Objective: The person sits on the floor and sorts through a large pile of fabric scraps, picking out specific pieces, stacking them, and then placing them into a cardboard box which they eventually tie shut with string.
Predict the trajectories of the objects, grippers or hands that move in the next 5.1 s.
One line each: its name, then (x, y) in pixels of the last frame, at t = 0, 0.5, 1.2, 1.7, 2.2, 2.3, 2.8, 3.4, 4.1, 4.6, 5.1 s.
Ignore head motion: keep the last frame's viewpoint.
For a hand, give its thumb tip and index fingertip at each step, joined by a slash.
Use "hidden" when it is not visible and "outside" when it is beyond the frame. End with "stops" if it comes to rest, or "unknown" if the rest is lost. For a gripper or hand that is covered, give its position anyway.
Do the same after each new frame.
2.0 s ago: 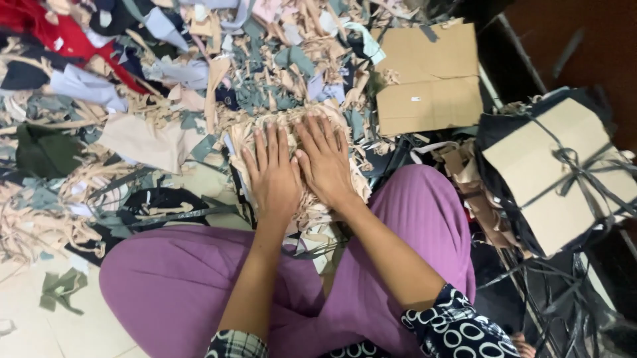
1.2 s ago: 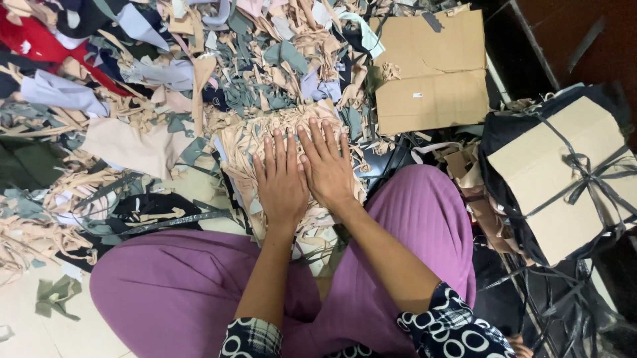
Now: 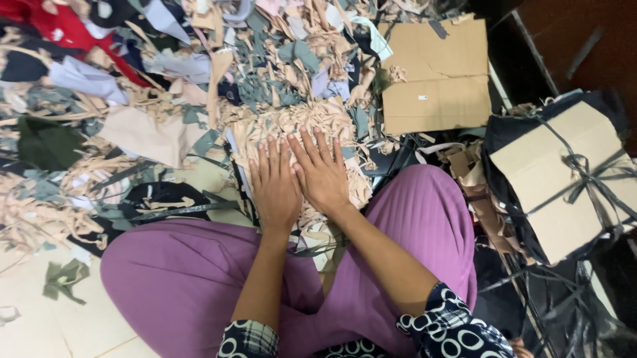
pale pink fabric piece: (149, 134) (149, 134) (180, 130) (294, 157) (334, 204) (330, 197) (281, 156) (270, 173) (271, 165) (269, 166) (269, 153)
left hand: (293, 168)/(285, 140) (196, 149)/(164, 147) (154, 134)/(143, 133) (260, 172)/(269, 145) (327, 230)/(316, 195) (329, 229)/(320, 204) (239, 125)/(234, 114) (244, 122)/(243, 112) (244, 116)/(238, 103) (241, 135)/(237, 110) (270, 155)/(261, 127)
right hand: (294, 167)/(289, 137) (291, 161)/(290, 132) (284, 162)/(282, 134) (320, 154)/(311, 149) (341, 177)/(332, 179) (348, 156)/(339, 159) (328, 186)/(334, 175) (284, 222)/(287, 210) (298, 205)/(290, 203) (301, 210)/(291, 208) (278, 197)/(273, 169)

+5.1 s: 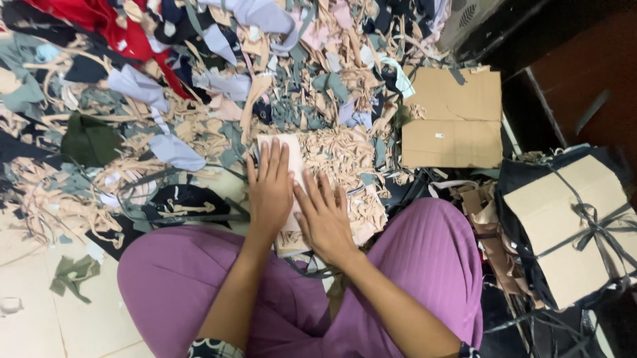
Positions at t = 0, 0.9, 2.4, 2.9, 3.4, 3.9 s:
pale pink fabric piece: (289, 169) (298, 199) stops
oblong lavender fabric scrap: (225, 85) (225, 85) (251, 83) (250, 78) (248, 73) (248, 73)
left hand: (291, 172)/(287, 145) (252, 140)/(244, 116) (229, 131)/(222, 114) (240, 141)/(244, 109) (245, 145)/(247, 119) (244, 141)/(246, 118)
right hand: (296, 212)/(293, 185) (278, 154)/(270, 128) (286, 101)/(285, 90) (290, 95)/(276, 87) (311, 98)/(322, 87) (315, 78)/(318, 72)

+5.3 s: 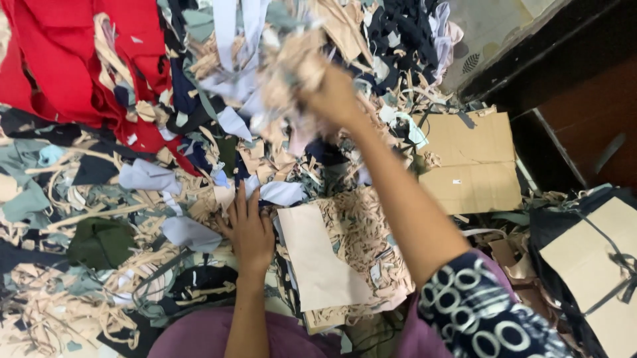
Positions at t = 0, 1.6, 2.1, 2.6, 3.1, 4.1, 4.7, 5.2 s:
bunch of beige fabric strips: (294, 75) (347, 29) (354, 47) (363, 66) (290, 143) (315, 137) (312, 134) (305, 139)
left hand: (261, 209)/(258, 190) (249, 209)/(245, 211) (242, 221)/(242, 223) (328, 201)/(332, 189) (295, 143)/(289, 130) (315, 126)/(316, 122) (307, 124)/(313, 124) (346, 161)/(315, 133)
right hand: (288, 101)/(302, 67) (379, 36)/(391, 33) unknown

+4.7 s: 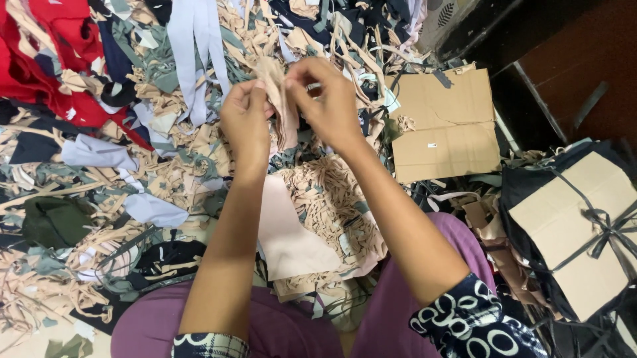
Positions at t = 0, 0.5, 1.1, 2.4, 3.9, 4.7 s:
dark green fabric piece: (57, 222) (57, 222) (57, 222) (57, 222) (57, 222) (217, 234)
bunch of beige fabric strips: (278, 99) (266, 104) (285, 112) stops
single beige fabric strip: hidden (352, 111) (356, 235) (339, 266) (298, 205) (295, 196)
left hand: (259, 84)/(266, 84) (290, 119)/(258, 90) (351, 287)/(350, 280) (334, 285)/(332, 264) (198, 242)/(179, 238) (178, 227)/(180, 225)
right hand: (293, 81)/(288, 81) (366, 82)/(386, 58) (348, 211)/(358, 210) (319, 261)/(307, 247) (291, 216)/(283, 209) (211, 258)/(210, 232)

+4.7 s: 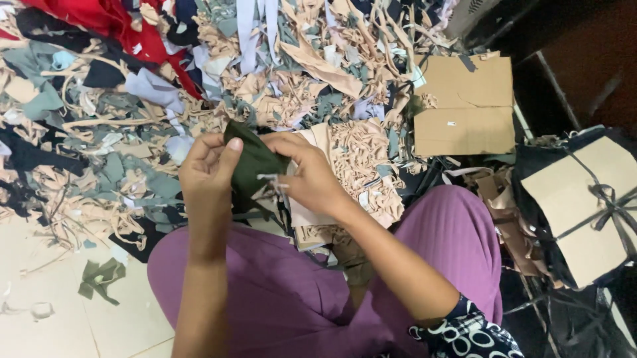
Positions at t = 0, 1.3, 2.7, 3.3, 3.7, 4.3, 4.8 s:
dark green fabric piece: (254, 167) (384, 234) (347, 171) (348, 162) stops
left hand: (235, 138)/(234, 140) (408, 256)/(376, 200) (331, 146)/(335, 130) (327, 135)/(324, 123) (329, 127)/(322, 114) (344, 205)/(336, 193) (352, 232)/(349, 221)
right hand: (255, 176)/(257, 152) (396, 200)/(384, 214) (367, 142)/(372, 143) (374, 140)/(386, 108) (373, 136)/(375, 123) (380, 210)/(383, 208) (384, 211)/(383, 205)

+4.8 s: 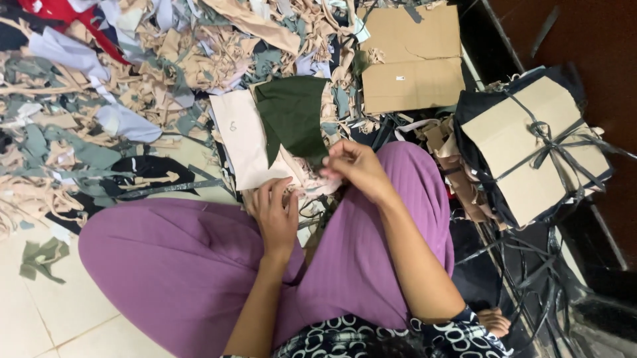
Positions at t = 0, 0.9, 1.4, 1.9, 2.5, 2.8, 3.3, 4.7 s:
triangular lavender fabric piece: (127, 123) (127, 123) (127, 123) (127, 123) (137, 128) (115, 125) (158, 99) (333, 106)
left hand: (297, 188)/(292, 178) (310, 193)/(306, 179) (309, 199)/(305, 185) (302, 211)/(295, 185) (154, 141)/(138, 147) (156, 143)/(143, 133) (165, 136)/(152, 122) (309, 128)/(313, 104)
right hand: (325, 164)/(324, 159) (319, 188)/(326, 172) (321, 194)/(326, 185) (308, 209)/(310, 202) (173, 159)/(165, 149) (139, 130)/(136, 119) (182, 95)/(190, 90) (349, 128)/(344, 125)

